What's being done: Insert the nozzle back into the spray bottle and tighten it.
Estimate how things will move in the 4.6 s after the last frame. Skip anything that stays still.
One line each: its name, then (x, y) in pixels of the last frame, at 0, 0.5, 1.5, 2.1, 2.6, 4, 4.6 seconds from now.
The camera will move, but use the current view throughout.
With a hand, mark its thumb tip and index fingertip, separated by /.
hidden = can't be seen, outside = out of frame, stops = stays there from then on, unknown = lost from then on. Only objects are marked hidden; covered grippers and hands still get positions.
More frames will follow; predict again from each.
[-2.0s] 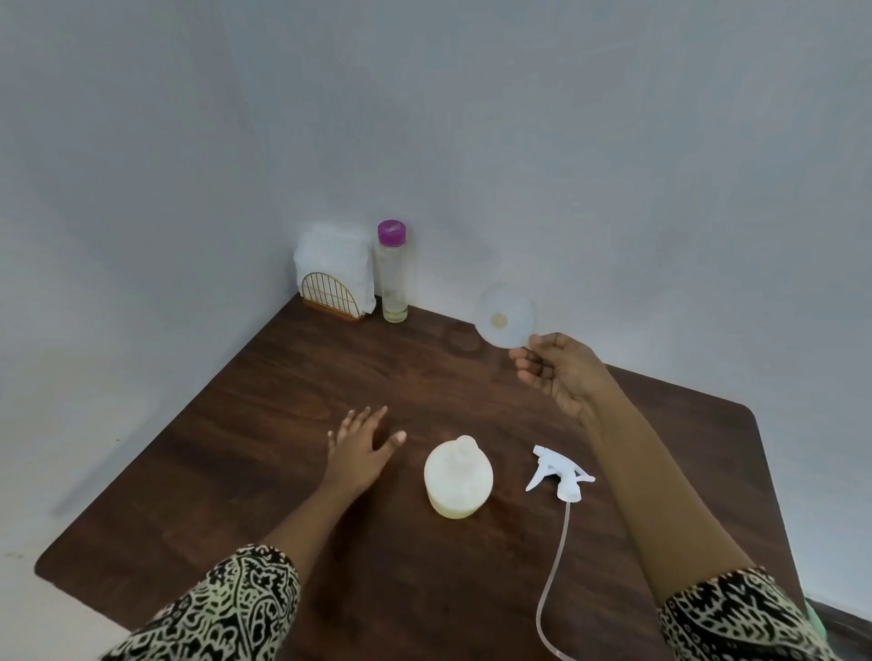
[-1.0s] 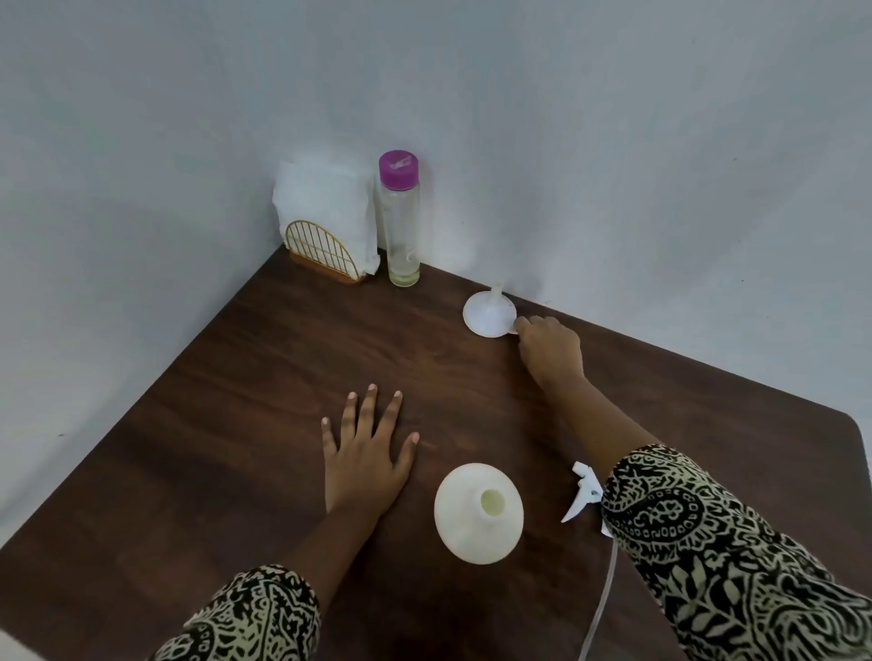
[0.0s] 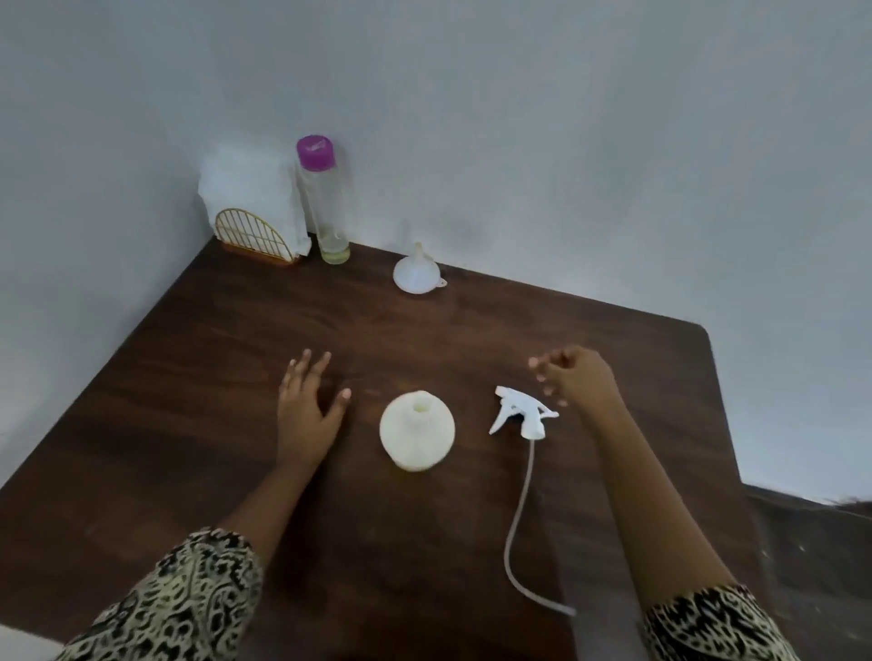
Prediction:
white trigger nozzle with tube: (525, 408) (526, 410) (569, 244) (615, 260) (519, 296) (419, 400) (421, 399)
left hand: (343, 391)/(323, 356) (524, 561)/(530, 607) (406, 353)/(410, 345) (422, 393)/(425, 382) (432, 425)/(414, 382) (420, 440)/(419, 410) (431, 442)/(417, 404)
right hand: (533, 361)/(539, 369) (525, 414)/(547, 432) (538, 259)/(541, 273) (583, 269)/(577, 269) (502, 320)/(492, 303) (405, 401)/(439, 413) (410, 415)/(419, 402)

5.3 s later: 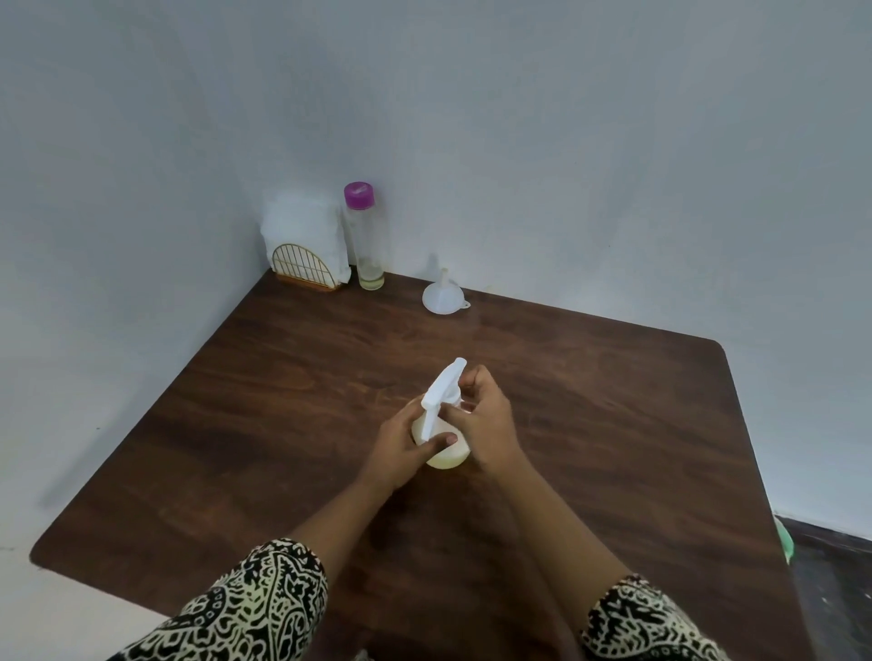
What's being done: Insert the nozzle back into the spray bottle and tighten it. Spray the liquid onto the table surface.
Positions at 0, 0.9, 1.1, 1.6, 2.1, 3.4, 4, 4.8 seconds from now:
translucent spray bottle with yellow liquid: (444, 439) (444, 438) (453, 439) (470, 502) (489, 508) outside outside (539, 584)
white trigger nozzle with tube: (444, 388) (448, 391) (464, 390) (490, 442) (527, 441) (591, 582) (598, 591) (565, 545)
left hand: (457, 435)/(446, 402) (459, 443)/(450, 406) (473, 458)/(459, 404) (491, 538)/(486, 452) (411, 549)/(383, 476) (407, 561)/(366, 486) (411, 560)/(367, 487) (410, 547)/(366, 486)
right hand: (434, 406)/(449, 390) (439, 407)/(455, 393) (449, 402)/(482, 404) (448, 466)/(467, 409) (492, 461)/(494, 442) (567, 595)/(543, 561) (559, 584)/(561, 587) (528, 584)/(530, 524)

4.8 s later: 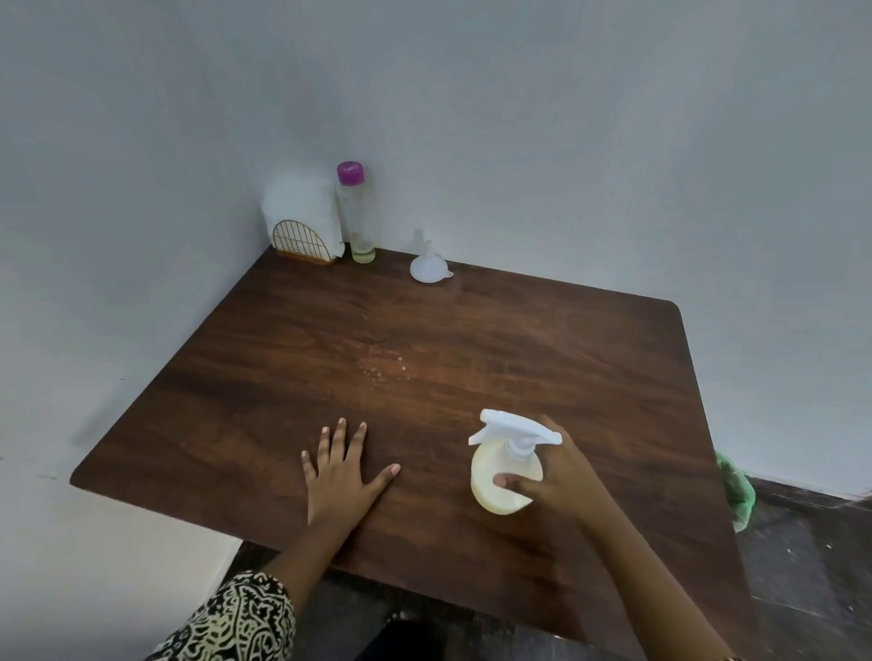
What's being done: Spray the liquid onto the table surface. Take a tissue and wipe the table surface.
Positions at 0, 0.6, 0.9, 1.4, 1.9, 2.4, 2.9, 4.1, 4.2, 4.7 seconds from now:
translucent spray bottle with yellow liquid: (503, 476) (491, 428) (497, 344) (487, 277) (483, 260) stops
white trigger nozzle with tube: (518, 429) (507, 377) (511, 287) (497, 220) (493, 207) stops
left hand: (398, 463)/(361, 420) (436, 405)/(425, 360) (462, 354)/(450, 316) (467, 358)/(456, 311) (467, 357)/(456, 311) (341, 301)/(327, 280) (278, 251)/(264, 225) (263, 200)/(251, 196) (266, 193)/(263, 196) (262, 197)/(259, 196)
right hand: (493, 474)/(496, 432) (478, 420)/(497, 399) (487, 330)/(510, 312) (480, 264)/(500, 253) (479, 251)/(499, 238) (473, 274)/(482, 262) (314, 213)/(313, 208) (294, 190)/(298, 190) (291, 190)/(295, 189) (274, 204)/(268, 182)

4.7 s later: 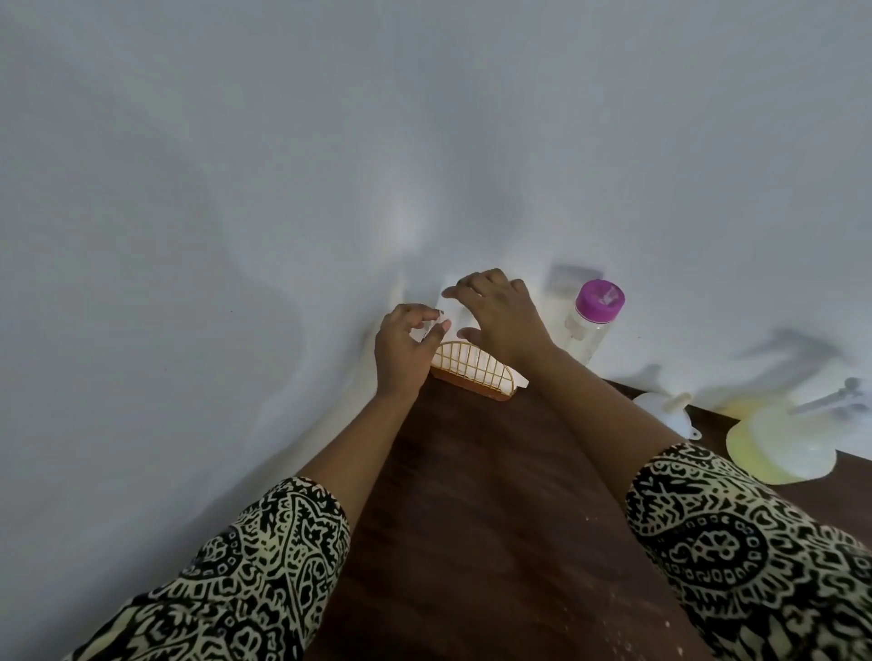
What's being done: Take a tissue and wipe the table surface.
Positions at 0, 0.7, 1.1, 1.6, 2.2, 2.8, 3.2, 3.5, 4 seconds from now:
white paper tissue: (461, 323) (556, 404) (731, 637) outside outside outside outside outside outside
left hand: (445, 319)/(437, 314) (484, 414)/(485, 399) (670, 606)/(668, 592) outside outside outside outside outside outside
right hand: (461, 331)/(453, 293) (567, 388)/(557, 376) (746, 595)/(727, 565) outside outside outside outside outside outside

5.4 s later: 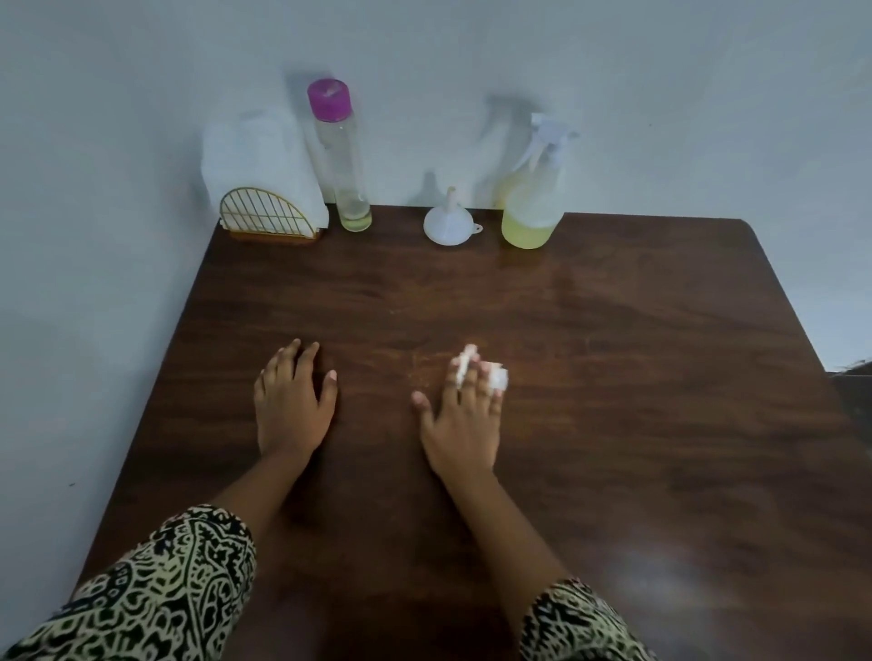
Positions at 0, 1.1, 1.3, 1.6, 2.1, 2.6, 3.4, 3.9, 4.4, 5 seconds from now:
white paper tissue: (480, 372) (408, 311) (368, 303) (419, 293) (388, 305) (448, 329) (440, 359) (529, 395) (481, 443) (489, 493)
left hand: (327, 375)/(310, 349) (306, 367)/(274, 342) (306, 367)/(274, 342) (296, 370)/(255, 331) (226, 403)/(201, 363) (215, 446)/(205, 411) (239, 446)/(237, 410) (270, 481)/(263, 445) (274, 509)/(265, 474) (282, 505)/(276, 469)
right hand: (422, 392)/(464, 356) (356, 327)/(398, 298) (335, 328)/(360, 291) (365, 307)/(413, 281) (345, 330)/(385, 295) (402, 353)/(447, 319) (385, 390)/(438, 352) (481, 422)/(530, 386) (443, 494)/(480, 435) (443, 558)/(487, 487)

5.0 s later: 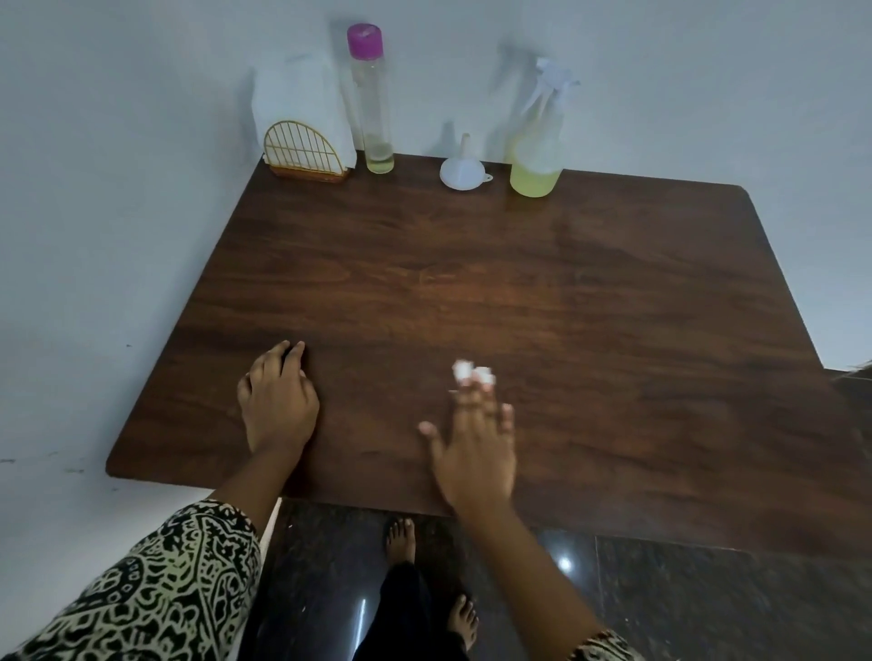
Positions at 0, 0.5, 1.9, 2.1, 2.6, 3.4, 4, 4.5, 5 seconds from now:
white paper tissue: (473, 375) (439, 359) (571, 281) (429, 255) (495, 230) (527, 201) (582, 245) (574, 258) (427, 193)
left hand: (297, 377)/(294, 350) (331, 379)/(321, 351) (341, 279)/(331, 259) (341, 276)/(332, 257) (341, 277)/(332, 259) (358, 259)/(345, 241) stops
right hand: (428, 420)/(472, 374) (398, 401)/(440, 359) (519, 295)/(569, 287) (391, 282)/(430, 254) (450, 248)/(493, 234) (489, 215)/(524, 202) (541, 262)/(581, 246) (532, 276)/(575, 261) (405, 217)/(427, 192)

